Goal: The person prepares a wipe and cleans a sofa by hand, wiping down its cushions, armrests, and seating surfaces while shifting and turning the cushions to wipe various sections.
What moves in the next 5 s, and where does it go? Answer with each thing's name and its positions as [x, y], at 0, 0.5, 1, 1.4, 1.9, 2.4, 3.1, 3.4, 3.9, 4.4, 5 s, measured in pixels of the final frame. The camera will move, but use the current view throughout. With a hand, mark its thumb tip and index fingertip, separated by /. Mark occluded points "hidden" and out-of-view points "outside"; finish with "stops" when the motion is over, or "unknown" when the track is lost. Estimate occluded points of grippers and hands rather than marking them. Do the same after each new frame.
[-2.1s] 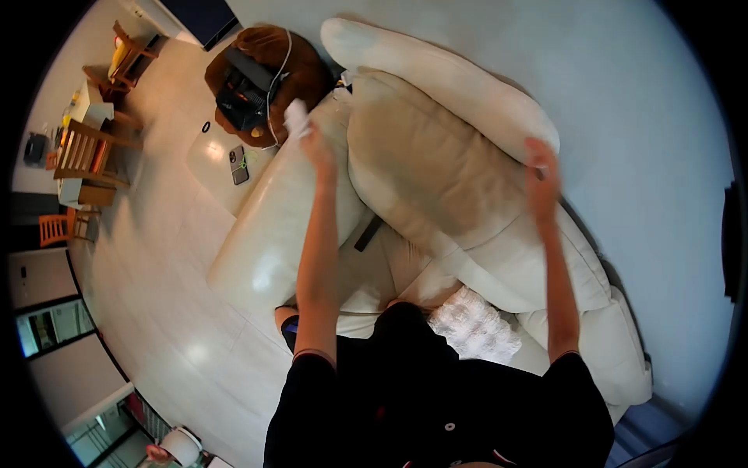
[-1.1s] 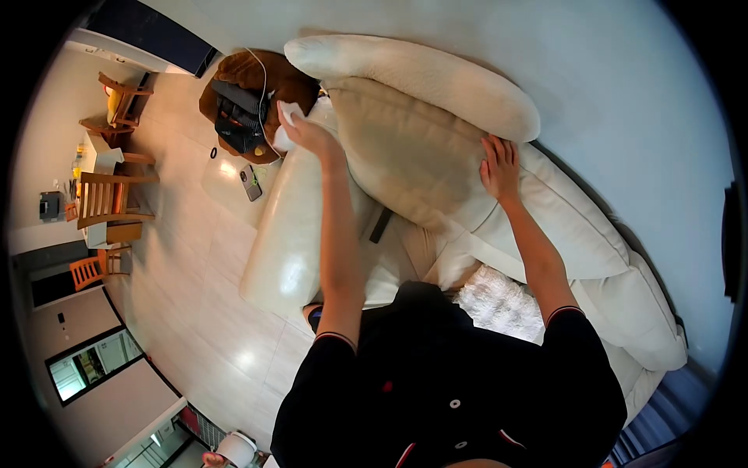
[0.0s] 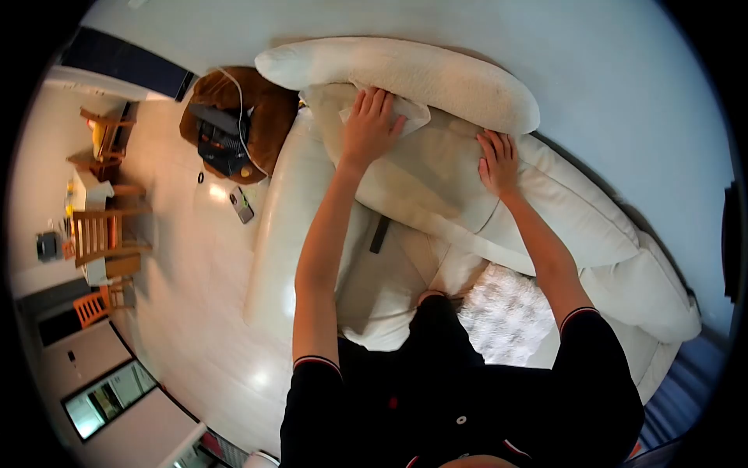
white wet wipe: [407, 113] [446, 135] [510, 163] [584, 199] hidden hidden [621, 274] [615, 257] [528, 231] [498, 250] [507, 262]
left hand: [401, 118]/[390, 92] [453, 144]/[441, 116] [552, 168]/[535, 144] [611, 215]/[607, 194] [412, 262]/[404, 250] [435, 264]/[431, 254] [444, 271]/[440, 262] [438, 280]/[436, 273] [424, 285]/[422, 277] [500, 253]/[499, 250] [520, 269]/[515, 246]
right hand: [482, 157]/[481, 135] [474, 158]/[473, 136] [589, 220]/[591, 205] [630, 267]/[631, 258] [571, 178]/[587, 173] [625, 236]/[629, 226] [615, 271]/[626, 271] [608, 259]/[618, 258] [535, 247]/[542, 231] [509, 259]/[499, 252] [513, 255]/[509, 242]

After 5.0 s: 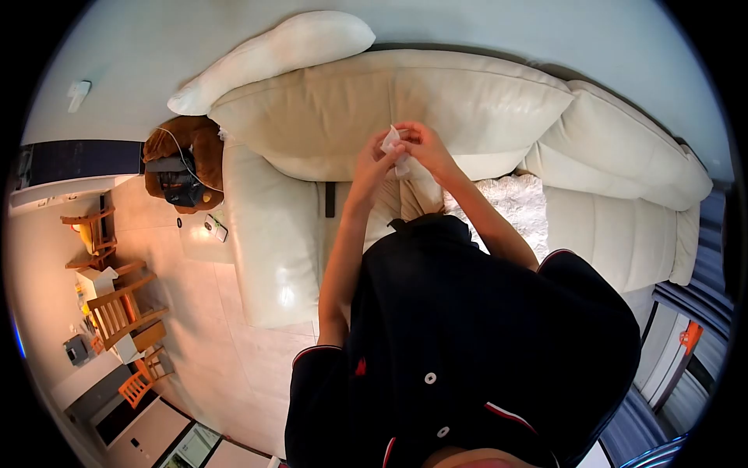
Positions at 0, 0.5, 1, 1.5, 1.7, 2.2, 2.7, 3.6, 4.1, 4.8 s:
white wet wipe: [394, 149] [441, 127] [471, 132] [514, 135] [539, 126] [529, 97] [246, 132] [374, 105] [477, 111] [498, 96]
left hand: [400, 145]/[397, 132] [410, 133]/[418, 125] [442, 120]/[455, 126] [526, 164]/[528, 154] [539, 142]/[534, 133] [511, 113]/[515, 105] [277, 127]/[262, 121] [394, 107]/[376, 97] [498, 120]/[491, 102] [508, 103]/[501, 85]
right hand: [396, 140]/[392, 133] [458, 102]/[456, 96] [499, 112]/[502, 111] [534, 142]/[514, 128] [567, 136]/[555, 114] [551, 141]/[539, 131] [487, 52]/[483, 44] [474, 55]/[469, 49] [475, 61]/[465, 50] [520, 72]/[507, 60]

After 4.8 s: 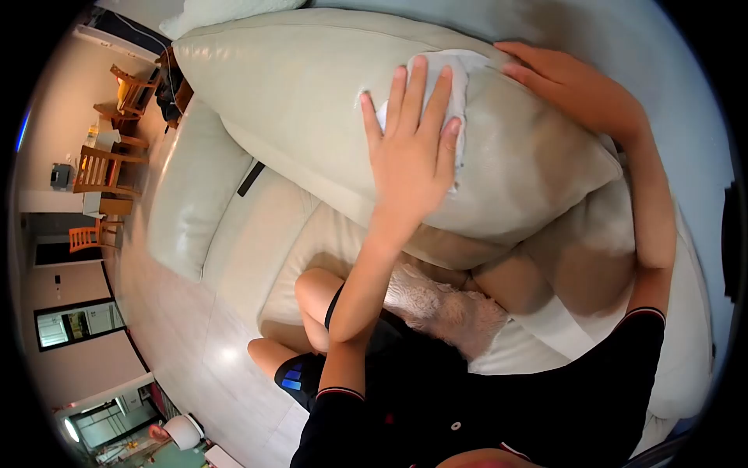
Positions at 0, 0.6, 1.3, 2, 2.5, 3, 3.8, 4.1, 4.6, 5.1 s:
white wet wipe: [430, 99] [234, 91] [501, 244] [358, 156] [449, 278] [200, 138] [466, 212] [412, 207] [228, 124] [249, 130]
left hand: [456, 125]/[447, 77] [220, 96]/[232, 83] [476, 255]/[487, 234] [400, 153]/[390, 118] [419, 263]/[433, 251] [208, 139]/[212, 131] [494, 252]/[472, 215] [448, 244]/[422, 212] [231, 128]/[247, 112] [257, 138]/[267, 117]
right hand: [516, 69]/[505, 49] [509, 64]/[501, 52] [502, 62]/[492, 49] [515, 51]/[502, 51] [510, 53]/[497, 56] [520, 56]/[503, 55] [507, 52]/[493, 55] [502, 47]/[493, 53] [509, 46]/[503, 53] [503, 55]/[499, 62]

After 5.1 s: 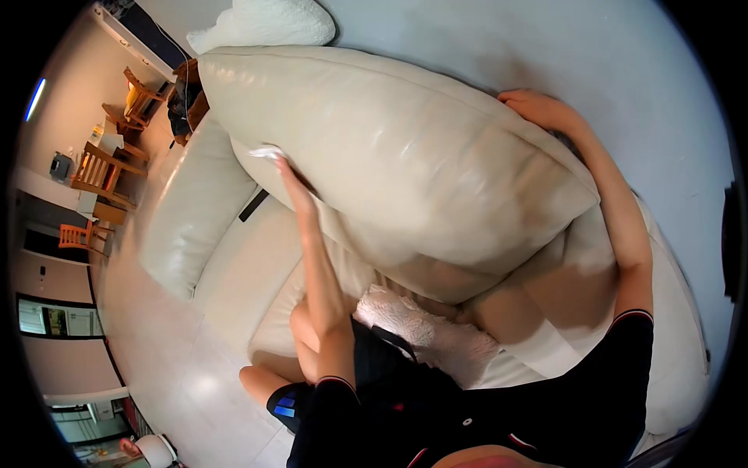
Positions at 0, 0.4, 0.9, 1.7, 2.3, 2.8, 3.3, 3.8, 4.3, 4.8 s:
white wet wipe: [268, 153] [442, 250] [264, 173] [428, 261] [262, 248] [322, 219] [273, 197] [278, 189] [376, 256] [362, 259]
left hand: [276, 162]/[285, 144] [467, 280]/[447, 255] [265, 181]/[274, 169] [444, 277]/[434, 258] [273, 257]/[274, 243] [349, 235]/[329, 219] [281, 192]/[285, 186] [296, 189]/[288, 179] [401, 281]/[382, 258] [382, 263]/[368, 250]
right hand: [502, 103]/[498, 109] [504, 101]/[499, 101] [503, 101]/[494, 104] [504, 96]/[494, 95] [442, 105]/[456, 98] [404, 64]/[417, 62] [394, 67]/[412, 67] [392, 67]/[405, 68] [397, 66]/[410, 64] [391, 67]/[410, 70]

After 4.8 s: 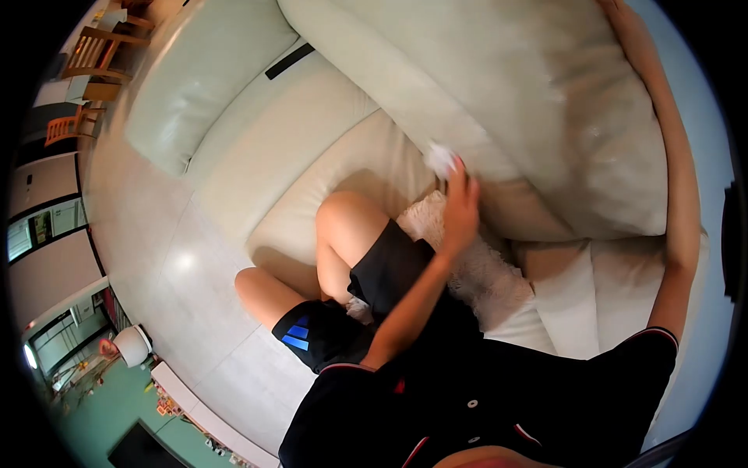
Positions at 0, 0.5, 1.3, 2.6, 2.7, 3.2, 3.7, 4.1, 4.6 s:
white wet wipe: [442, 160] [285, 38] [270, 145] [340, 73] [340, 85] [196, 162] [299, 145] [229, 147] [341, 124]
black remote control: [289, 61] [289, 61] [289, 61] [327, 3] [329, 3] [328, 19] [319, 65] stops
left hand: [470, 174]/[450, 152] [302, 26]/[295, 26] [272, 151]/[266, 145] [351, 82]/[336, 72] [346, 101]/[333, 86] [208, 160]/[201, 161] [294, 158]/[284, 134] [246, 158]/[234, 145] [340, 142]/[335, 117]
right hand: outside/[600, 0] outside/[600, 0] outside [292, 9]/[297, 7] [294, 12]/[302, 8] [300, 21]/[295, 10] [309, 40]/[302, 32] [379, 147]/[380, 124] [394, 168]/[406, 145]

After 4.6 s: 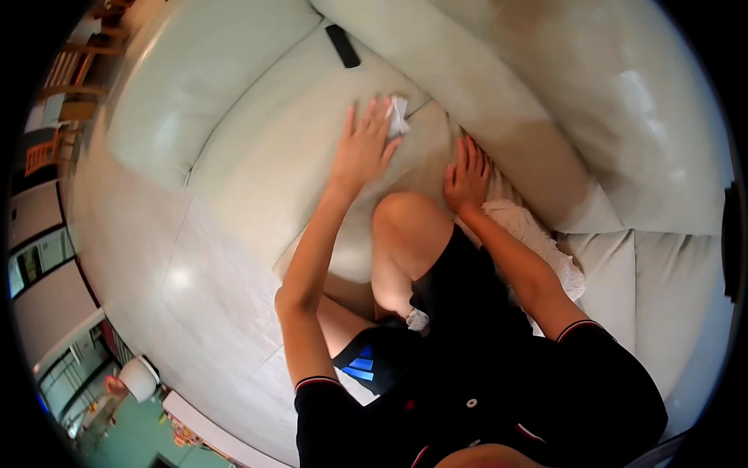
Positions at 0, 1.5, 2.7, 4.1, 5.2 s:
white wet wipe: [397, 116] [238, 249] [404, 125] [399, 76] [405, 106]
left hand: [397, 136]/[389, 108] [249, 241]/[243, 244] [401, 146]/[397, 123] [423, 112]/[424, 90] [399, 141]/[415, 119]

